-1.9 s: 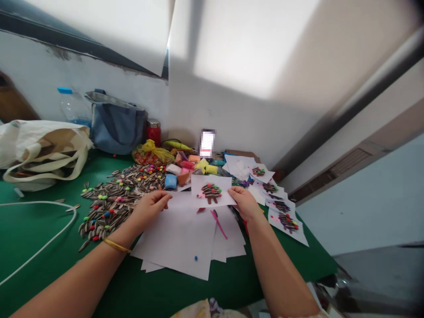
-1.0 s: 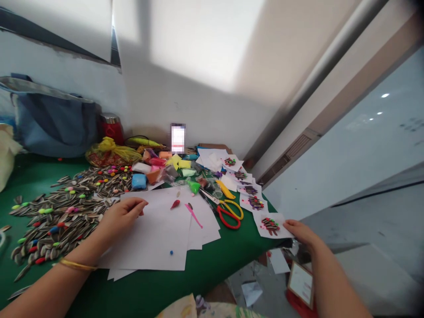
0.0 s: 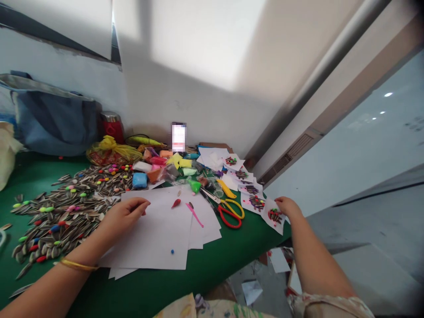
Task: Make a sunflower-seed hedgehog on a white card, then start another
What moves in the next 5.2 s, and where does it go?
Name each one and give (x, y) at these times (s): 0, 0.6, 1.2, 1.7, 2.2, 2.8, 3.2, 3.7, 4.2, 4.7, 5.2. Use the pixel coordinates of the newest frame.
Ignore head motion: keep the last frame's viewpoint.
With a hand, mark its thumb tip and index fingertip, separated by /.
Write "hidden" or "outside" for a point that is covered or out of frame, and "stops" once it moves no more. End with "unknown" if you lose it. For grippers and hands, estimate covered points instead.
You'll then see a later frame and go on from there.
dark red clay piece: (176, 203) (176, 203) (176, 203) (185, 196) stops
left hand: (149, 204)/(148, 207) (157, 224)/(160, 215) (165, 247)/(175, 225) (153, 223)/(154, 211) (153, 224)/(154, 212) (153, 224)/(156, 213) (155, 227)/(159, 217) (155, 227)/(158, 216) (155, 206)/(155, 202) (165, 179)/(158, 178) (164, 181)/(160, 177)
right hand: (273, 202)/(274, 200) (214, 197)/(213, 198) (192, 205)/(190, 201) (190, 197)/(186, 189) (183, 254)/(183, 246) (189, 191)/(190, 193) (194, 192)/(191, 193) (194, 195)/(194, 197) (195, 190)/(192, 190) (189, 191)/(187, 193) (187, 192)/(184, 195)

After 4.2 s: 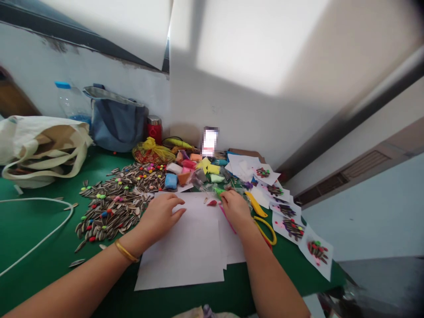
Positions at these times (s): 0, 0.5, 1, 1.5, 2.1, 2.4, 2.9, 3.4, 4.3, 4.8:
dark red clay piece: (212, 203) (213, 202) (211, 203) (211, 203) (195, 209) hidden hidden hidden hidden hidden
small clear plastic clay bag: hidden hidden hidden (196, 184) (192, 210) (195, 208) (194, 209) (196, 211) (191, 212) (191, 217)
left hand: (184, 208)/(184, 204) (195, 182)/(189, 179) (194, 183)/(190, 179) (191, 186)/(192, 183) (187, 211)/(190, 212) (191, 210)/(192, 214) (190, 209)/(194, 208) (192, 212)/(196, 211) (192, 214)/(192, 211) (194, 220)/(195, 216)
right hand: (223, 198)/(220, 198) (218, 199)/(215, 200) (215, 199)/(212, 201) (215, 199)/(211, 196) (196, 209)/(193, 209) (198, 207)/(194, 205) (199, 210)/(194, 208) (199, 210)/(193, 207) (199, 218)/(193, 216) (195, 216)/(188, 216)

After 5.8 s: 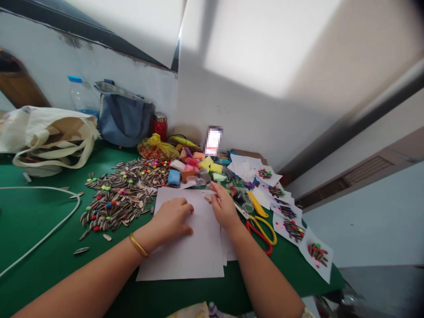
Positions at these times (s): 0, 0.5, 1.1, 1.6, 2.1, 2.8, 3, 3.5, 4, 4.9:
blank white paper sheet: (184, 245) (195, 205) (196, 201) (202, 200) (199, 200) (205, 190) (205, 188) (202, 205) (201, 213) (201, 214)
left hand: (190, 228)/(192, 213) (189, 197)/(187, 197) (186, 190)/(186, 187) (188, 191)/(190, 190) (192, 202)/(194, 196) (185, 189)/(198, 187) (179, 191)/(197, 185) (194, 199)/(192, 197) (195, 202)/(191, 206) (193, 199)/(182, 208)
right hand: (214, 195)/(209, 183) (244, 185)/(230, 179) (222, 196)/(220, 181) (212, 206)/(210, 202) (211, 211)/(210, 204) (219, 195)/(215, 196) (218, 195)/(215, 198) (234, 190)/(223, 186) (212, 205)/(210, 206) (212, 204)/(209, 207)

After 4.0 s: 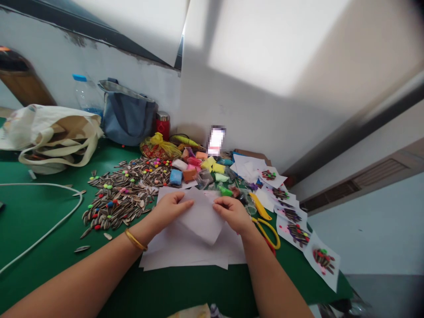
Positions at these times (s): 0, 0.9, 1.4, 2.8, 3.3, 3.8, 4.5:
blank white paper sheet: (202, 215) (202, 216) (202, 216) (207, 206) (202, 204) (201, 207) (199, 211)
left hand: (196, 203)/(192, 207) (195, 200)/(183, 208) (194, 200)/(184, 208) (196, 200)/(195, 186) (196, 201)/(194, 199) (195, 199)/(193, 196) (181, 186)/(180, 194)

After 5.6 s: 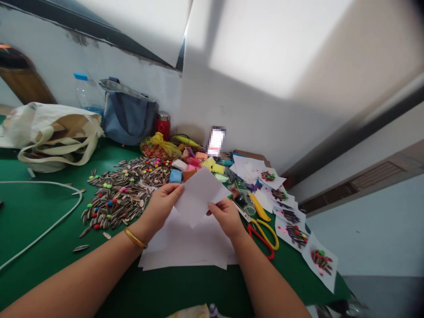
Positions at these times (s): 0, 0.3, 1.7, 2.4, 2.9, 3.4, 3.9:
blank white paper sheet: (201, 196) (198, 219) (197, 221) (196, 220) (197, 209) (191, 207) (204, 186)
left hand: (185, 187)/(185, 190) (191, 202)/(191, 207) (191, 203)/(190, 207) (194, 205)/(194, 207) (183, 191)/(184, 191) (180, 187)/(182, 190) (181, 182)/(179, 175)
right hand: (210, 202)/(211, 202) (215, 203)/(219, 188) (209, 208)/(205, 211) (202, 208)/(199, 210) (214, 202)/(211, 205) (221, 199)/(218, 201) (219, 194)/(216, 195)

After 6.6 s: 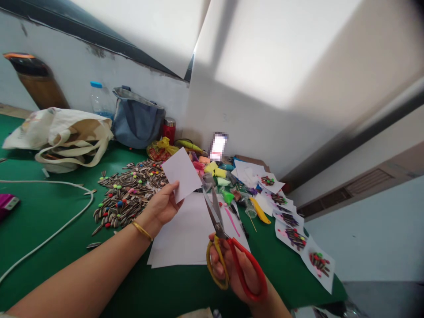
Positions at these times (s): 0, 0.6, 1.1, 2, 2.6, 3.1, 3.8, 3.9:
blank white paper sheet: (182, 174) (181, 174) (181, 174) (181, 175) (191, 180) stops
red and yellow scissors: (223, 242) (224, 242) (224, 241) (224, 240) (221, 237) (220, 231) stops
left hand: (179, 184)/(179, 180) (180, 184)/(179, 180) (180, 184)/(179, 180) (180, 184)/(178, 180) (188, 186)/(187, 181) (185, 182)/(183, 178) stops
right hand: (242, 252)/(212, 238) (239, 252)/(211, 240) (241, 252)/(212, 238) (241, 252)/(212, 237) (240, 245)/(209, 234) (244, 234)/(208, 232) (246, 235)/(209, 233) (249, 236)/(208, 233)

